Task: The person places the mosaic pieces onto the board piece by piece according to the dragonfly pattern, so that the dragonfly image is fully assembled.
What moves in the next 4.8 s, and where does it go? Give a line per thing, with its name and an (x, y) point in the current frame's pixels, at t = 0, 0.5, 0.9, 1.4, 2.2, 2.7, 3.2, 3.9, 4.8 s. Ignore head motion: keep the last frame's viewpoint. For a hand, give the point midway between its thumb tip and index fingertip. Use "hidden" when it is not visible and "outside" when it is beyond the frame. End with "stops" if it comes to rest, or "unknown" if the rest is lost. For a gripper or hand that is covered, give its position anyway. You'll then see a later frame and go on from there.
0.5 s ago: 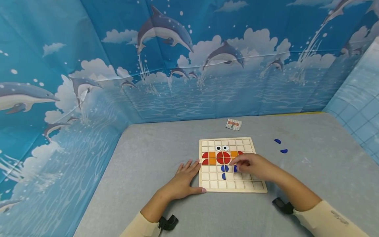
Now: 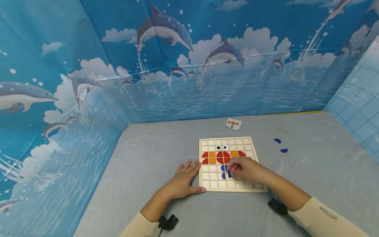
right hand: (235, 172) (234, 174) (233, 174) (235, 172) (261, 146) (278, 140) (288, 142) (289, 149) (289, 151)

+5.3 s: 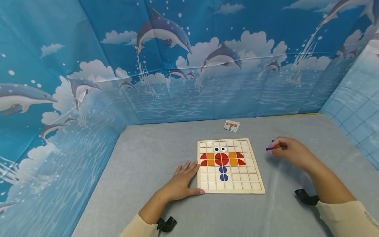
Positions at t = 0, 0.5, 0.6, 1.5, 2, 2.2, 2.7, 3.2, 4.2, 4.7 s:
blue semicircle mosaic piece: (269, 149) (251, 160) (247, 163) (223, 185) stops
right hand: (273, 151) (253, 162) (250, 165) (228, 183) (227, 185) (226, 185) (227, 185) (226, 185) (256, 145) (273, 138)

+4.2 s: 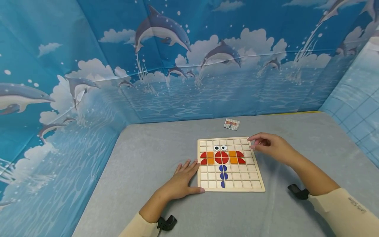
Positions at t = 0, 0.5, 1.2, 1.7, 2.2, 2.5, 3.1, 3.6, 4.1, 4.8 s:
blue semicircle mosaic piece: hidden hidden (275, 140) (275, 141) (274, 142) (264, 144) (241, 167) (231, 181) (227, 185) (227, 185)
right hand: (256, 144) (273, 136) (282, 139) (282, 142) (281, 143) (269, 143) (246, 168) (238, 180) (235, 183) (234, 184)

